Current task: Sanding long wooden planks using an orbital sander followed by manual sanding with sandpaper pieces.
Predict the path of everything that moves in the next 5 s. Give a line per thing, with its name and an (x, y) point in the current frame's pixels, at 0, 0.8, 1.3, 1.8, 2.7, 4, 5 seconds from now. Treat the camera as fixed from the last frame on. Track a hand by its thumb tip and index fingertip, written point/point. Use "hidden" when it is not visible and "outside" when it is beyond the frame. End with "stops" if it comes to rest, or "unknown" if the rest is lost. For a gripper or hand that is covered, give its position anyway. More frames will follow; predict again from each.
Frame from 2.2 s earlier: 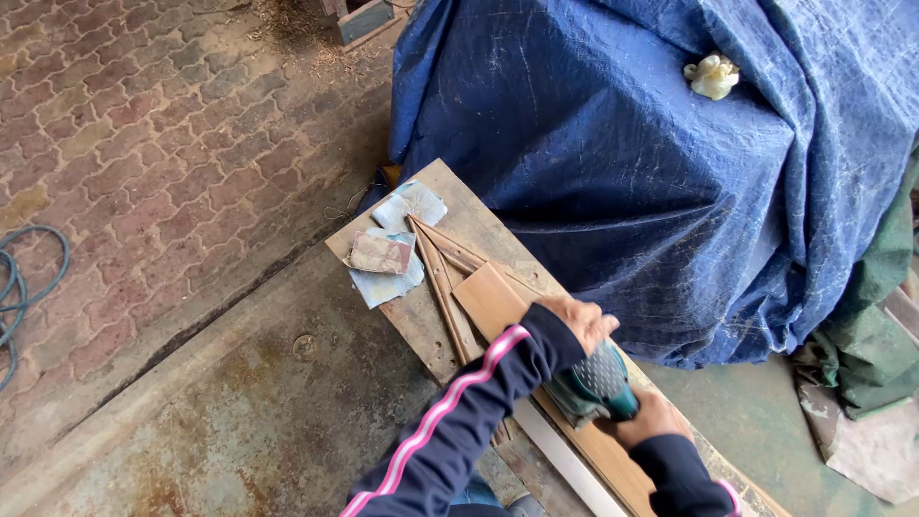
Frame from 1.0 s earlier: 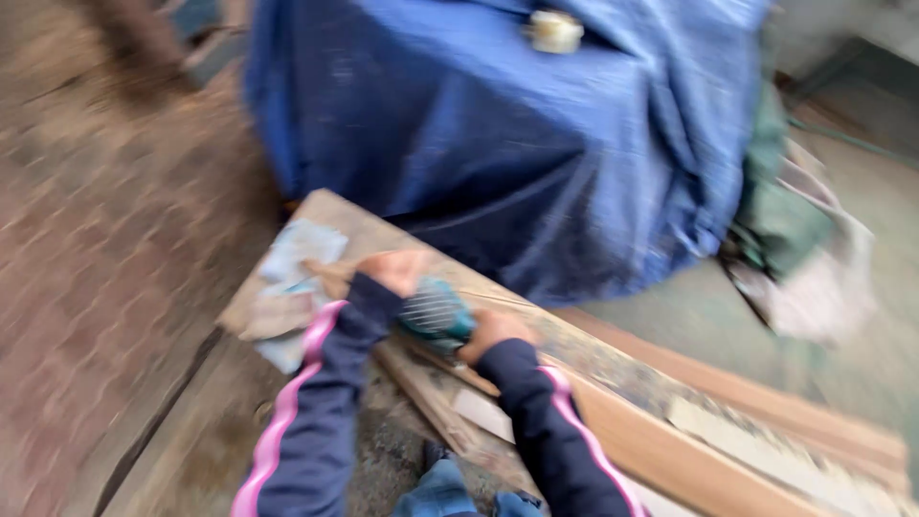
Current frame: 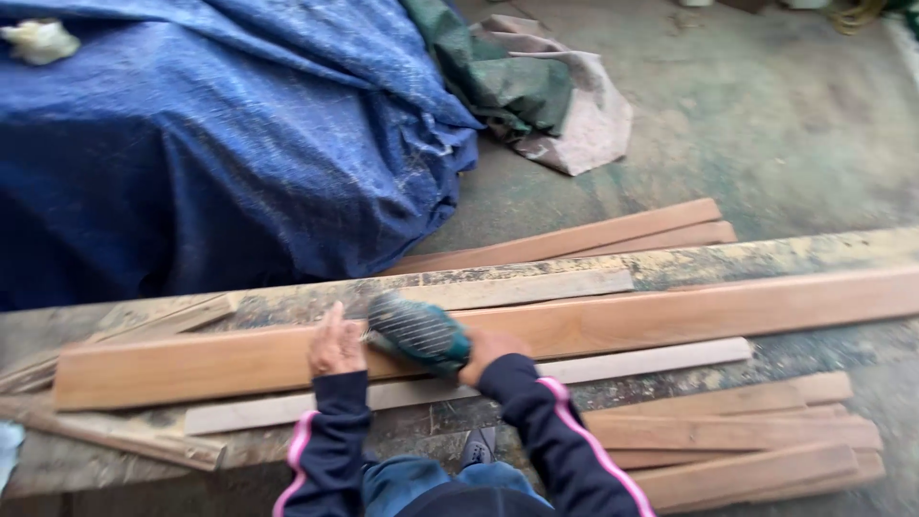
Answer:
teal orbital sander: (416, 336) (640, 305) (574, 311) (683, 306) (875, 291) (790, 309) (660, 323)
left hand: (354, 323)/(339, 305) (429, 386)/(393, 343) (436, 383)/(407, 339) (431, 375)/(434, 352) (443, 380)/(402, 343) (467, 377)/(415, 340) (472, 374)/(417, 338)
right hand: (458, 375)/(467, 347) (647, 352)/(666, 354) (602, 356)/(617, 335) (717, 350)/(727, 335) (888, 331)/(904, 338) (849, 339)/(850, 323) (729, 337)/(711, 319)

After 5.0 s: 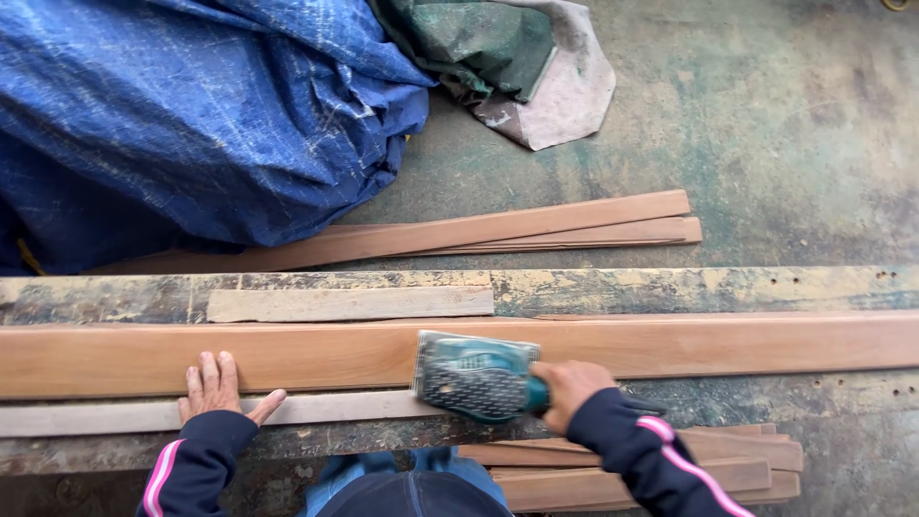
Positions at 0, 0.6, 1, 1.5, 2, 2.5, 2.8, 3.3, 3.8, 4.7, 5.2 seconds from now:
teal orbital sander: (478, 378) (453, 380) (621, 370) (662, 370) (512, 366) (356, 358) (435, 342) (652, 333) (578, 319) (616, 312) (580, 323)
right hand: (548, 407)/(537, 381) (526, 412)/(512, 386) (673, 416)/(675, 381) (710, 419)/(715, 382) (561, 412)/(569, 382) (420, 403)/(421, 375) (475, 398)/(489, 361) (653, 390)/(675, 390) (587, 373)/(611, 365) (613, 365)/(635, 375) (587, 377)/(609, 380)

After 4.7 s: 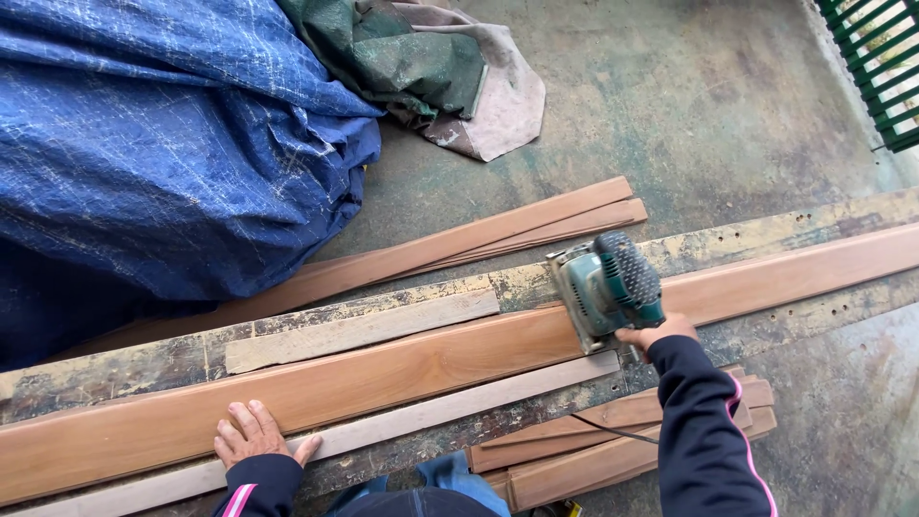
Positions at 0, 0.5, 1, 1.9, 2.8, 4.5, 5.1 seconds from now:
teal orbital sander: (609, 290) (582, 306) (614, 318) (644, 308) (604, 307) hidden hidden
left hand: (318, 438)/(249, 402) (319, 440)/(251, 403) (318, 441)/(252, 402) (329, 415)/(264, 393) (414, 407)/(370, 375) outside outside
right hand: (617, 336)/(637, 341) (600, 351)/(617, 350) (636, 368)/(651, 353) (704, 336)/(707, 316) (645, 350)/(652, 329) (246, 441)/(229, 403) outside

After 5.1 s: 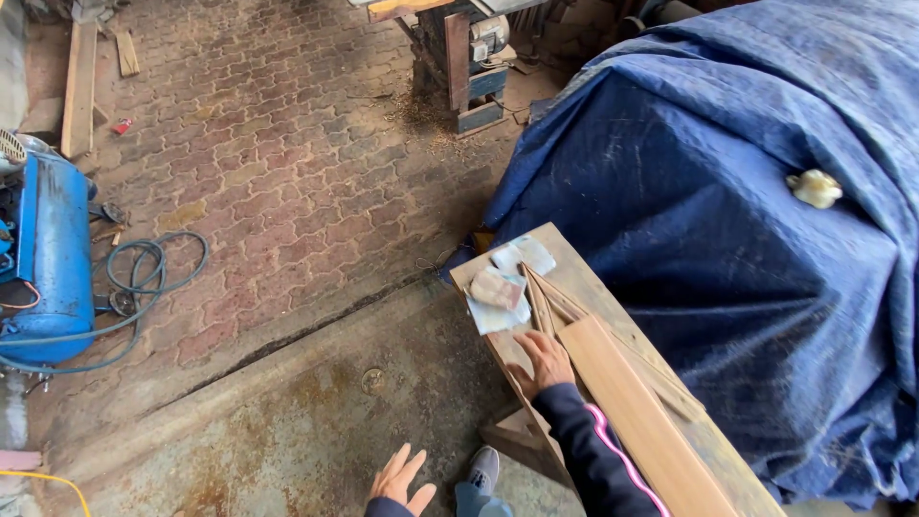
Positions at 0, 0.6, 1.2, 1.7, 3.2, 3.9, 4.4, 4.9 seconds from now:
reddish-brown sandpaper piece: (495, 289) (527, 288) outside outside outside outside outside outside
light blue sandpaper sheet: (498, 314) (491, 300) (509, 288) (622, 455) outside outside outside outside
left hand: (431, 489)/(420, 451) (472, 342)/(489, 312) (499, 294)/(509, 289) (604, 408)/(604, 411) outside outside outside outside
right hand: (510, 369)/(518, 339) (539, 302)/(535, 302) outside outside outside outside outside outside

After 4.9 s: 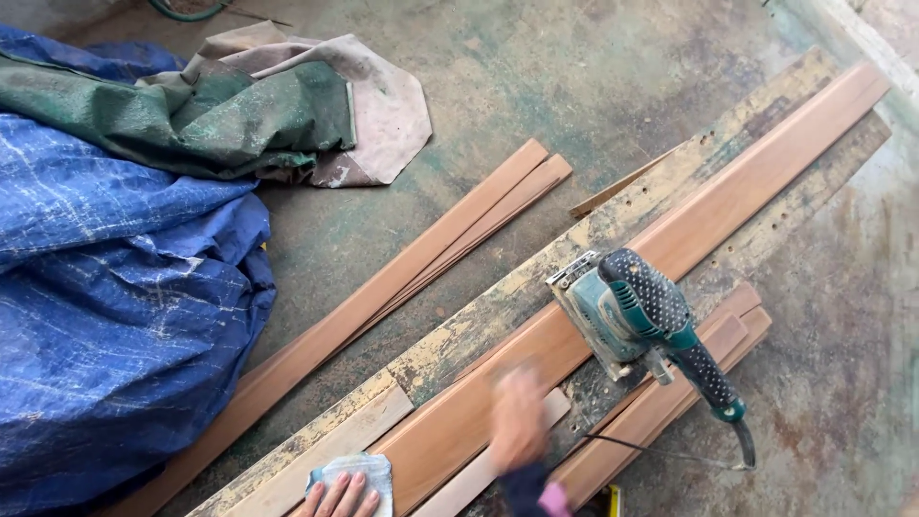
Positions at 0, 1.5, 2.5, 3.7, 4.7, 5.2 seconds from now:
reddish-brown sandpaper piece: (514, 378) (522, 351) (447, 426) outside (369, 479) (395, 451)
light blue sandpaper sheet: (350, 487) (351, 509) outside outside outside outside
left hand: (368, 504)/(376, 487) outside/(373, 496) outside outside outside outside
right hand: (502, 405)/(503, 386) (489, 382)/(494, 367) (360, 516)/(359, 492) outside (353, 505)/(362, 477) outside

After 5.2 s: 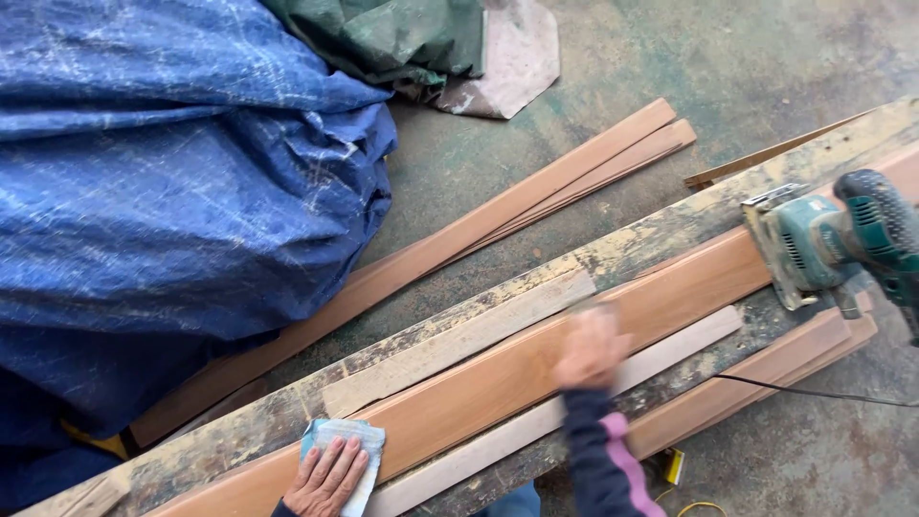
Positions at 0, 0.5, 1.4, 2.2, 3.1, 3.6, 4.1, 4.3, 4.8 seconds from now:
reddish-brown sandpaper piece: (593, 316) (710, 286) (776, 281) (753, 267) (737, 266) (743, 260) (701, 286) (656, 311) (674, 275)
light blue sandpaper sheet: (342, 460) (456, 407) (710, 281) (629, 316) (502, 371) (504, 370) (499, 372) (504, 372) (509, 371)
left hand: (349, 486)/(360, 451) (466, 432)/(477, 396) (710, 323)/(727, 283) (632, 359)/(648, 312) (509, 384)/(521, 369) (512, 390)/(521, 365) (508, 387)/(520, 365) (512, 382)/(525, 367) (517, 381)/(528, 367)
right hand: (509, 393)/(502, 366) (688, 305)/(693, 288) (770, 304)/(772, 285) (749, 295)/(755, 274) (720, 299)/(717, 280) (717, 287)/(721, 270) (688, 310)/(688, 293) (674, 318)/(672, 310) (667, 299)/(664, 280)

